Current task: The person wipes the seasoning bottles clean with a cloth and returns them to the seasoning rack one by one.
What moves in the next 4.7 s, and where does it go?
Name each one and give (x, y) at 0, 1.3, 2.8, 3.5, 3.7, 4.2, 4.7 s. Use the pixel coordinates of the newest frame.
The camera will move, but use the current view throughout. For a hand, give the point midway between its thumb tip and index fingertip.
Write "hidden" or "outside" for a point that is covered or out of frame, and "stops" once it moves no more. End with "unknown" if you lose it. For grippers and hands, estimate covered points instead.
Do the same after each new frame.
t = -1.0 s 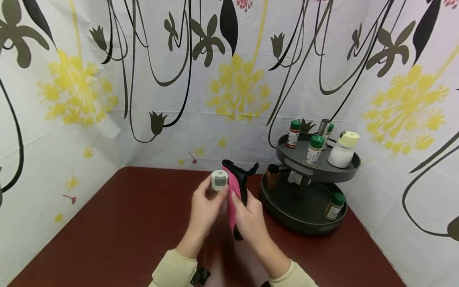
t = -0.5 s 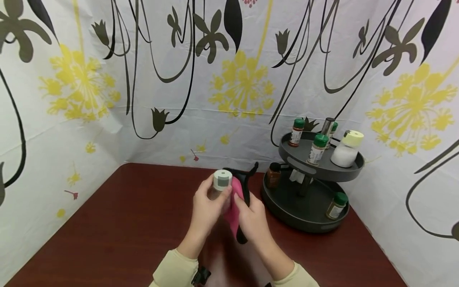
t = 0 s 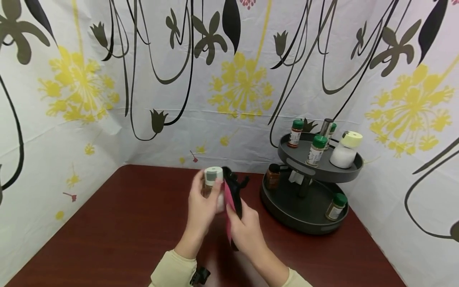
clear shaker bottle with mint-green cap: (214, 187) (224, 192) (221, 191) (219, 193) (217, 192) (219, 195) (208, 189)
pink cloth with black trim: (232, 199) (239, 182) (237, 180) (236, 190) (233, 188) (236, 194) (227, 211)
left hand: (217, 174) (230, 181) (227, 181) (225, 183) (223, 184) (225, 185) (215, 178)
right hand: (231, 202) (241, 181) (235, 180) (236, 187) (235, 188) (238, 190) (227, 203)

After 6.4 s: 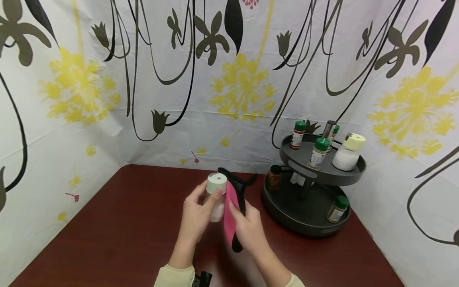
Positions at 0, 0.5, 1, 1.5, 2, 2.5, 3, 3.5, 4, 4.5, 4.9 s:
clear shaker bottle with mint-green cap: (217, 194) (221, 198) (217, 197) (222, 201) (219, 199) (219, 197) (222, 197) (218, 198) (225, 200) (209, 198) (218, 199)
pink cloth with black trim: (233, 203) (241, 189) (229, 220) (240, 186) (233, 220) (237, 195) (240, 193) (234, 217) (242, 186) (228, 218) (236, 191)
right hand: (233, 203) (242, 191) (233, 209) (240, 190) (235, 211) (236, 194) (240, 192) (234, 209) (241, 188) (228, 211) (237, 187)

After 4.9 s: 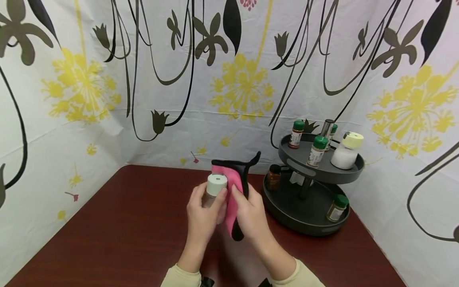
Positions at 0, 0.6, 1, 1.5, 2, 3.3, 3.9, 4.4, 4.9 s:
clear shaker bottle with mint-green cap: (217, 196) (216, 195) (220, 196) (218, 193) (222, 193) (215, 191) (217, 191) (214, 187) (206, 186)
pink cloth with black trim: (234, 188) (233, 209) (238, 185) (236, 203) (239, 182) (236, 196) (234, 213) (240, 195) (237, 203)
left hand: (225, 187) (223, 185) (227, 186) (226, 184) (229, 185) (222, 180) (216, 178) (211, 174) (204, 173)
right hand: (235, 183) (235, 198) (239, 180) (238, 194) (241, 179) (237, 194) (242, 195) (248, 188) (248, 193)

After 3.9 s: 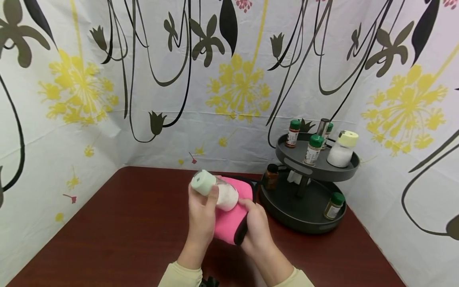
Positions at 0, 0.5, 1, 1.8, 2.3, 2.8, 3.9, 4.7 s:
clear shaker bottle with mint-green cap: (216, 191) (213, 186) (205, 186) (209, 186) (204, 182) (208, 182) stops
pink cloth with black trim: (233, 212) (239, 194) (235, 202) (238, 198) (239, 203) (229, 213) (240, 204) (236, 201)
left hand: (214, 178) (210, 174) (202, 173) (204, 173) (200, 170) (204, 169) (203, 171) (200, 174)
right hand: (241, 194) (247, 187) (246, 192) (247, 190) (248, 192) (235, 200) (247, 195) (243, 192)

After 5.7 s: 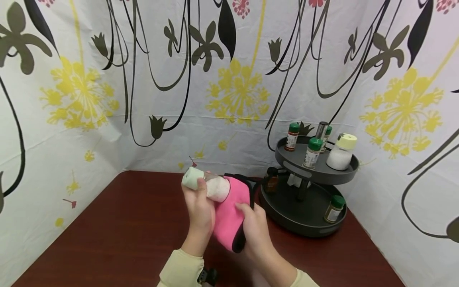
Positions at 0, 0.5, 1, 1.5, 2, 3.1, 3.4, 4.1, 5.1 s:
clear shaker bottle with mint-green cap: (207, 184) (210, 188) (211, 186) (212, 184) (213, 183) (215, 182) (214, 183) (210, 182) (267, 183)
pink cloth with black trim: (233, 210) (237, 200) (241, 199) (240, 205) (237, 203) (243, 197) (240, 204) (247, 219) (277, 252)
left hand: (201, 173) (203, 177) (204, 175) (205, 173) (206, 172) (208, 172) (208, 172) (207, 171) (274, 173)
right hand: (241, 198) (243, 191) (249, 188) (247, 191) (243, 192) (250, 187) (246, 193) (256, 207) (286, 240)

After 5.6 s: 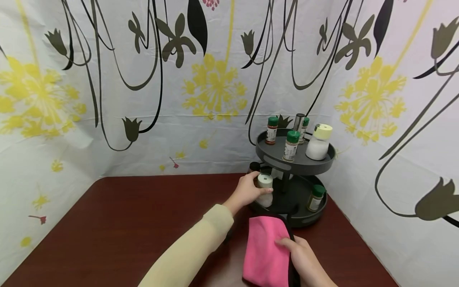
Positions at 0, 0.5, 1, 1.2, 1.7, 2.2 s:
pink cloth with black trim: (268, 250) (263, 249) (256, 245) (252, 241) (222, 234) hidden
left hand: (271, 181) (271, 185) (259, 174) (246, 177) (215, 190) unknown
right hand: (278, 238) (273, 236) (265, 232) (260, 227) (230, 221) unknown

